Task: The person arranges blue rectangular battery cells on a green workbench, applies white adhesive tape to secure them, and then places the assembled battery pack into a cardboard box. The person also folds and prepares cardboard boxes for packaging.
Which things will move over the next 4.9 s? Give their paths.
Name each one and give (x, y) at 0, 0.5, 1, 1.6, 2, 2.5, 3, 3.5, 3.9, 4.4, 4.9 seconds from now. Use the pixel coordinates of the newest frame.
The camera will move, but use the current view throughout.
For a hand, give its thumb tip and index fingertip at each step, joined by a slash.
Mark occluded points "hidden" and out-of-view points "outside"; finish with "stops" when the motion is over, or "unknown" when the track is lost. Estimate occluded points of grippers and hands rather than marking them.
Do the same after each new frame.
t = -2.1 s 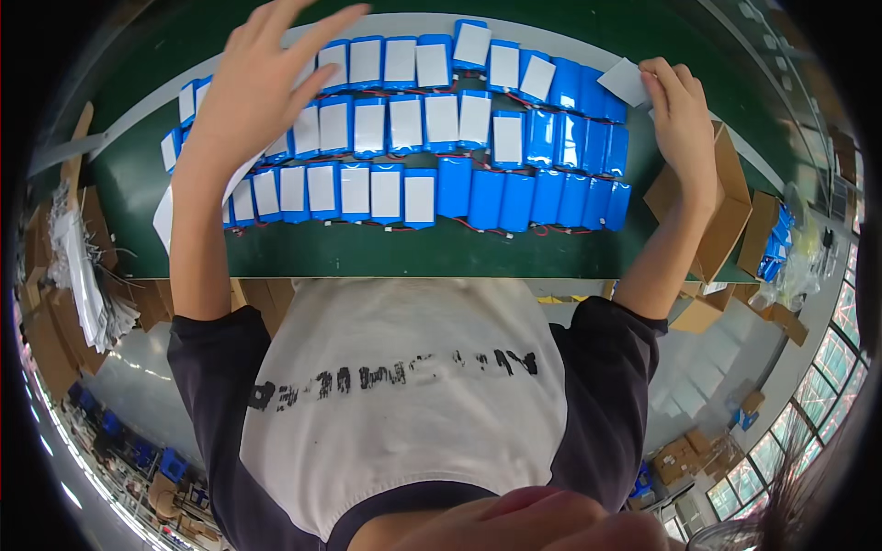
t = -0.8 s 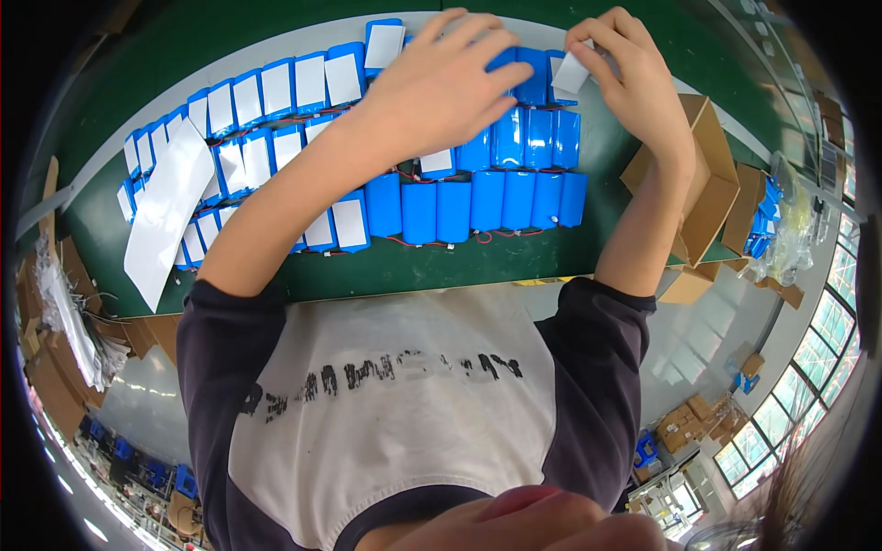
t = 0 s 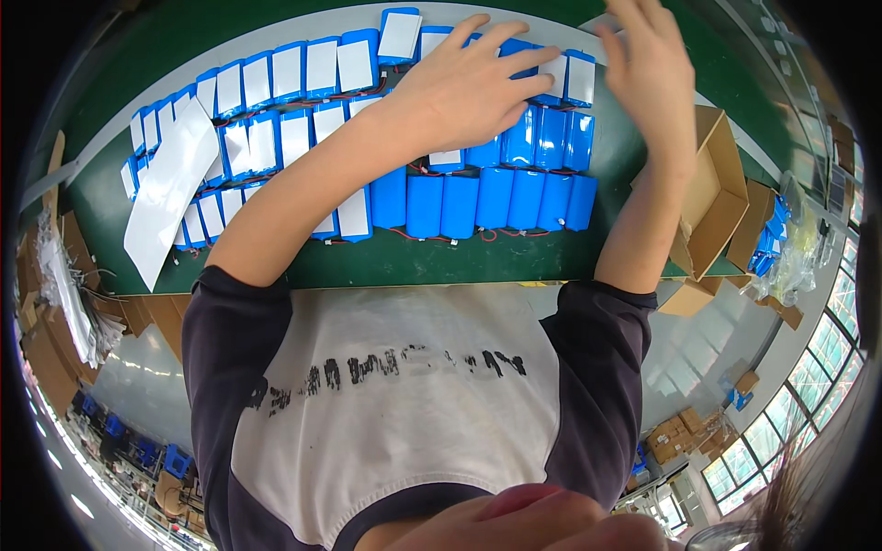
white adhesive pads: (570, 69) (557, 67) (520, 44) (523, 44) (605, 59) (555, 46) (575, 90) (618, 145) (577, 135) (631, 121) (589, 138)
left hand: (524, 99)/(545, 82) (460, 93)/(474, 62) (468, 91)/(482, 65) (472, 79)/(497, 56) (519, 78)/(528, 38) (531, 77)/(519, 50) (527, 109)/(537, 92) (514, 137)/(538, 109) (512, 155)/(542, 140) (514, 162)/(548, 146) (530, 167)/(574, 157)
right hand: (606, 29)/outside (535, 48)/outside (520, 44)/(501, 6) (524, 40)/(523, 24) (614, 32)/(604, 11) (555, 66)/(569, 23) (581, 89)/(601, 64) (620, 137)/(629, 127) (564, 128)/(568, 114) (625, 115)/(646, 76) (593, 133)/(587, 101)

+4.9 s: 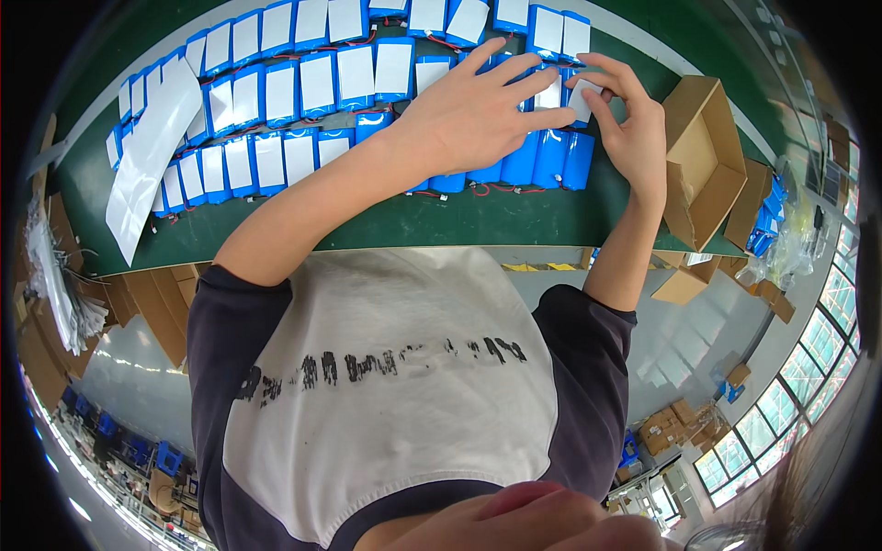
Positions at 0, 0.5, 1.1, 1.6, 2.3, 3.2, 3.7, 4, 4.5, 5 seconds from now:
large white backing sheet: (153, 156) (153, 156) (129, 112) (205, 112) (211, 130) (327, 129) (457, 238) (501, 224) (524, 225) (460, 251)
white adhesive pads: hidden hidden hidden hidden hidden (569, 142) (606, 169) (598, 163) (638, 164) (583, 158)
left hand: (524, 125)/(569, 114) (499, 132)/(562, 119) (103, 235)/(98, 222) (154, 155)/(180, 154) (190, 128)/(181, 78) (163, 101)/(189, 72) (458, 193)/(497, 186) (530, 178)/(568, 162) (546, 169)/(572, 151) (480, 199)/(488, 183)
right hand: (588, 92)/(581, 59) (606, 71)/(602, 60) (598, 55)/(586, 36) (204, 106)/(210, 82) (210, 181)/(205, 91) (603, 146)/(591, 128) (615, 151)/(613, 152) (599, 146)/(603, 147) (648, 146)/(639, 128) (591, 148)/(587, 116)

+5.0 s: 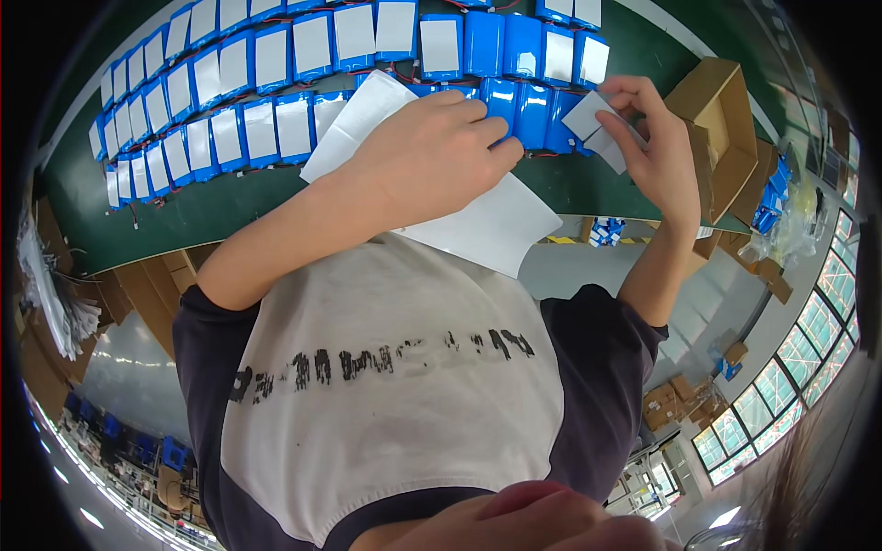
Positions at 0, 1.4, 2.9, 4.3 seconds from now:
large white backing sheet: (469, 220) (503, 221) (478, 201) (459, 212)
white adhesive pads: (595, 124) (606, 122) (529, 56) (501, 52)
left hand: (489, 165)/(497, 148) (511, 153)/(548, 132) (477, 120)/(513, 91) (451, 146)/(474, 122)
right hand: (603, 115)/(599, 81) (627, 101)/(621, 62) (559, 46)/(508, 21) (525, 42)/(489, 14)

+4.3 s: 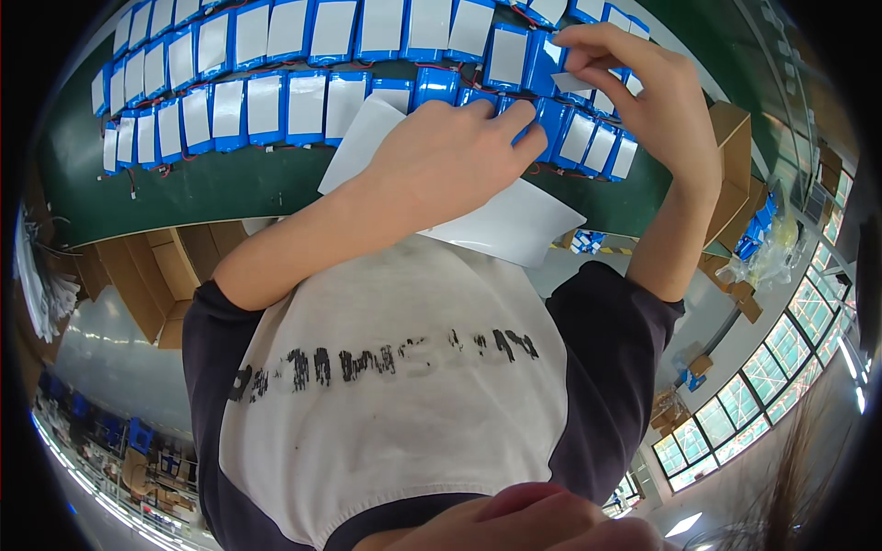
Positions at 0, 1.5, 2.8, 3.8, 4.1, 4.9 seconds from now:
large white backing sheet: (489, 218) (281, 15) (306, 69) (241, 57) (200, 90) (273, 216)
white adhesive pads: (572, 83) (549, 64) hidden hidden hidden hidden
white adhesive pads: hidden hidden hidden (254, 59) (231, 80) (474, 126)
left hand: (488, 153)/(517, 135) (138, 7)/(175, 2) outside outside (173, 26)/outside (307, 126)/(321, 108)
right hand: (583, 73)/(561, 40) (662, 44)/(605, 13) outside/(325, 8) outside (294, 15)/outside (486, 99)/(490, 101)

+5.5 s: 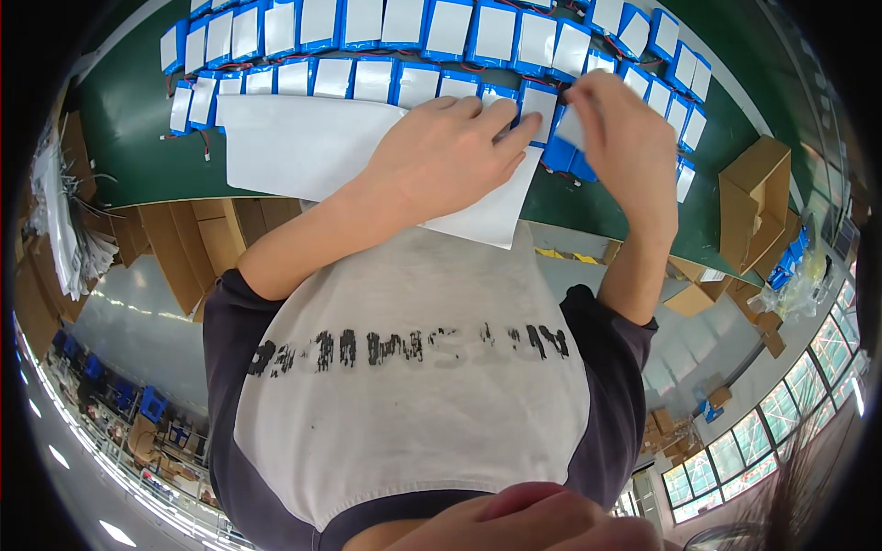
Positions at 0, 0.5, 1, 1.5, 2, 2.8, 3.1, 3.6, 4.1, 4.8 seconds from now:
large white backing sheet: (345, 152) (351, 147) (366, 146) (387, 142) (396, 143) (392, 143) (144, 171) (124, 110) stops
white adhesive pads: (571, 128) (577, 151) (621, 163) (605, 160) (631, 157) hidden hidden hidden hidden hidden
blue battery pack: (685, 180) (685, 180) (685, 180) (685, 180) (685, 180) (685, 180) (685, 180) (685, 180) (664, 182) (754, 197)
bunch of blue battery packs: hidden hidden hidden hidden hidden hidden hidden (239, 75) (216, 106) (215, 122)
left hand: (507, 148)/(532, 121) (528, 192)/(556, 156) (543, 170)/(555, 148) (563, 185)/(590, 158) (560, 166)/(598, 157) (562, 202)/(589, 190) unknown
right hand: (583, 90)/(590, 91) (573, 129)/(570, 118) (636, 147)/(635, 110) (606, 140)/(594, 111) (649, 148)/(628, 121) (639, 122)/(645, 106) (648, 135)/(663, 126) (660, 177)/(681, 151) (610, 177)/(662, 149) (774, 173)/(778, 176)

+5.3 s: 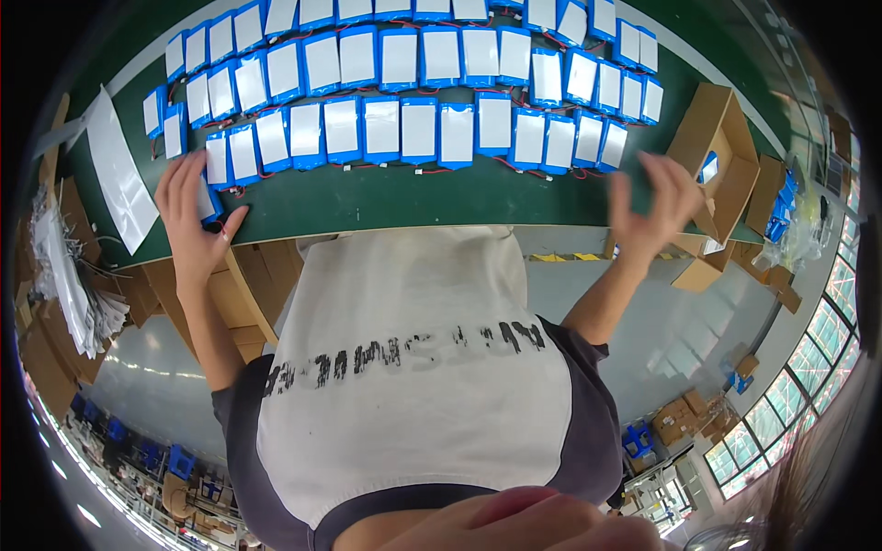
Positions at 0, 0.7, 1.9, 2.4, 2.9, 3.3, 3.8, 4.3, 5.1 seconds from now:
bunch of blue battery packs: (209, 186) (239, 180) (749, 215) (718, 174) stops
bunch of blue battery packs: (601, 143) (558, 155) (746, 177) hidden hidden hidden hidden hidden hidden
pair of blue battery packs: (185, 52) (185, 52) (185, 52) (185, 52) (188, 59) (183, 33) (195, 23) (154, 24) (687, 44)
pair of blue battery packs: (637, 45) (637, 45) (637, 45) (637, 45) (610, 9) outside outside (688, 15) (597, 45)
left hand: (239, 199)/(202, 154) (253, 204)/(224, 145) (200, 114)/(187, 76) (216, 70)/(211, 26) (223, 57)/(211, 21) (201, 46)/(193, 7) (214, 36)/outside (156, 40)/(156, 15) (629, 42)/outside
right hand: (610, 170)/(640, 156) (545, 178)/(579, 127) (790, 234)/(773, 170) (581, 33)/outside (596, 20)/outside outside (585, 0)/outside (708, 4)/outside (621, 14)/outside

